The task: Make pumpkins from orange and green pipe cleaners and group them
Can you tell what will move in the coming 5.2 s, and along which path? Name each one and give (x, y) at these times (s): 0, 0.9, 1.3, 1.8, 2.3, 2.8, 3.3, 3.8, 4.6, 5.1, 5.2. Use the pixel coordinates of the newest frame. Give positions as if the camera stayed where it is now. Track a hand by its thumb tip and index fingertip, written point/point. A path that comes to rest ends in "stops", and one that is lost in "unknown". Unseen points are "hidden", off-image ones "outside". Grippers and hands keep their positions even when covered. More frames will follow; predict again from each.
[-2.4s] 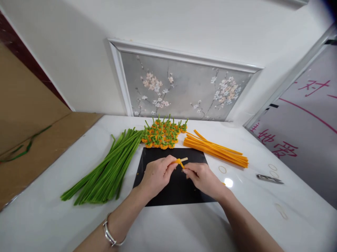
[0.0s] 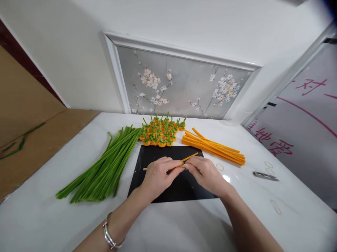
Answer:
orange pipe cleaner: (184, 160) (179, 168) (176, 162) (178, 166) (183, 173) (178, 164) (179, 168) (183, 172) (178, 165) (183, 171) (183, 171)
thin wooden stick: (166, 167) (173, 171) (170, 165) (168, 169) (172, 173) (166, 165) (166, 168) (170, 171) (163, 165) (168, 169) (168, 169)
left hand: (181, 168)/(184, 166) (179, 172)/(184, 175) (178, 166)/(180, 174) (175, 169)/(182, 167) (182, 176)/(182, 178) (176, 164)/(180, 161) (178, 169)/(180, 166) (183, 174)/(183, 174) (176, 166)/(179, 162) (184, 172)/(182, 172) (184, 172)/(183, 172)
right hand: (186, 164)/(187, 172) (192, 159)/(188, 163) (187, 170)/(189, 179) (189, 167)/(184, 169) (188, 163)/(187, 167) (186, 176)/(195, 185) (186, 168)/(185, 171) (187, 163)/(188, 169) (186, 170)/(188, 176) (187, 162)/(190, 167) (187, 162)/(192, 169)

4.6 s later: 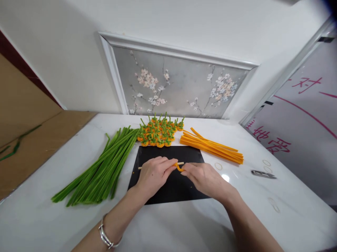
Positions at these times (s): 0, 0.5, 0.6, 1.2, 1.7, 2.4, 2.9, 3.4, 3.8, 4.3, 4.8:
orange pipe cleaner: (176, 165) (181, 171) (181, 172) (177, 164) (178, 167) (181, 170) (176, 163) (177, 166) (182, 172) (177, 166) (175, 162)
thin wooden stick: (161, 166) (166, 170) (167, 170) (160, 166) (160, 167) (165, 170) (159, 166) (158, 167) (164, 170) (164, 170) (158, 169)
left hand: (175, 166)/(177, 162) (182, 173)/(180, 173) (182, 173)/(181, 172) (175, 164)/(178, 160) (176, 168)/(177, 165) (182, 171)/(182, 167) (174, 164)/(178, 159) (175, 166)/(177, 164) (181, 173)/(182, 172) (179, 168)/(183, 163) (173, 163)/(179, 158)
right hand: (185, 171)/(186, 177) (186, 162)/(188, 167) (185, 162)/(191, 169) (185, 174)/(188, 181) (184, 167)/(184, 171) (186, 161)/(192, 170) (184, 172)/(187, 180) (183, 171)/(186, 179) (186, 161)/(187, 167) (182, 160)/(189, 172) (181, 167)/(183, 174)

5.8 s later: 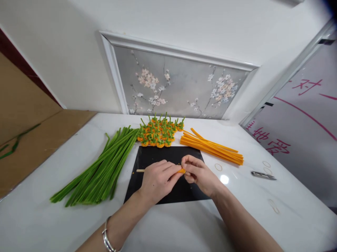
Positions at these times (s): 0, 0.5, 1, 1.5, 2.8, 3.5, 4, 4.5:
orange pipe cleaner: (181, 171) (175, 167) (179, 169) (173, 165) (173, 167) (175, 170) (178, 168) (178, 167)
left hand: (180, 171)/(182, 172) (178, 167)/(180, 167) (177, 169)/(180, 169) (179, 167)/(185, 162) (177, 168)/(181, 169) (179, 173)/(179, 160) (174, 170)/(178, 169) (172, 170)/(177, 167)
right hand: (182, 165)/(185, 166) (185, 160)/(183, 160) (182, 166)/(185, 165) (183, 165)/(178, 161) (187, 164)/(181, 161) (182, 169)/(178, 172) (185, 168)/(178, 169) (184, 168)/(180, 164)

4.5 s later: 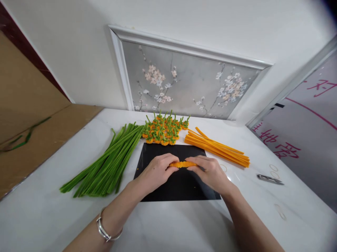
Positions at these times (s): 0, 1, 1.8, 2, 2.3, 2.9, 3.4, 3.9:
orange pipe cleaner: (182, 165) (182, 168) (184, 165) (183, 166) (182, 164) (176, 166) (164, 161) (166, 161)
thin wooden stick: hidden hidden hidden hidden (171, 166) (169, 167) (187, 158) (191, 154)
left hand: (177, 167)/(181, 164) (179, 169)/(183, 174) (179, 168)/(179, 169) (182, 171)/(183, 160) (180, 168)/(181, 163) (177, 167)/(179, 170) (171, 161)/(172, 165) (172, 165)/(174, 160)
right hand: (189, 166)/(184, 161) (184, 169)/(181, 170) (191, 163)/(187, 163) (189, 165)/(185, 164) (192, 163)/(189, 166) (190, 164)/(187, 168) (204, 155)/(203, 159) (207, 154)/(205, 157)

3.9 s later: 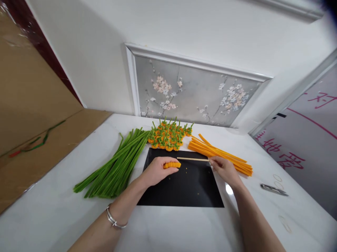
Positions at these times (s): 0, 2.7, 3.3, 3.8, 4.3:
green pipe cleaner: hidden hidden (127, 177) (126, 176) (185, 167)
right hand: (211, 160)/(209, 163) (127, 176)/(123, 180) (130, 177)/(124, 181) (129, 177)/(125, 180) (183, 165)/(166, 159)

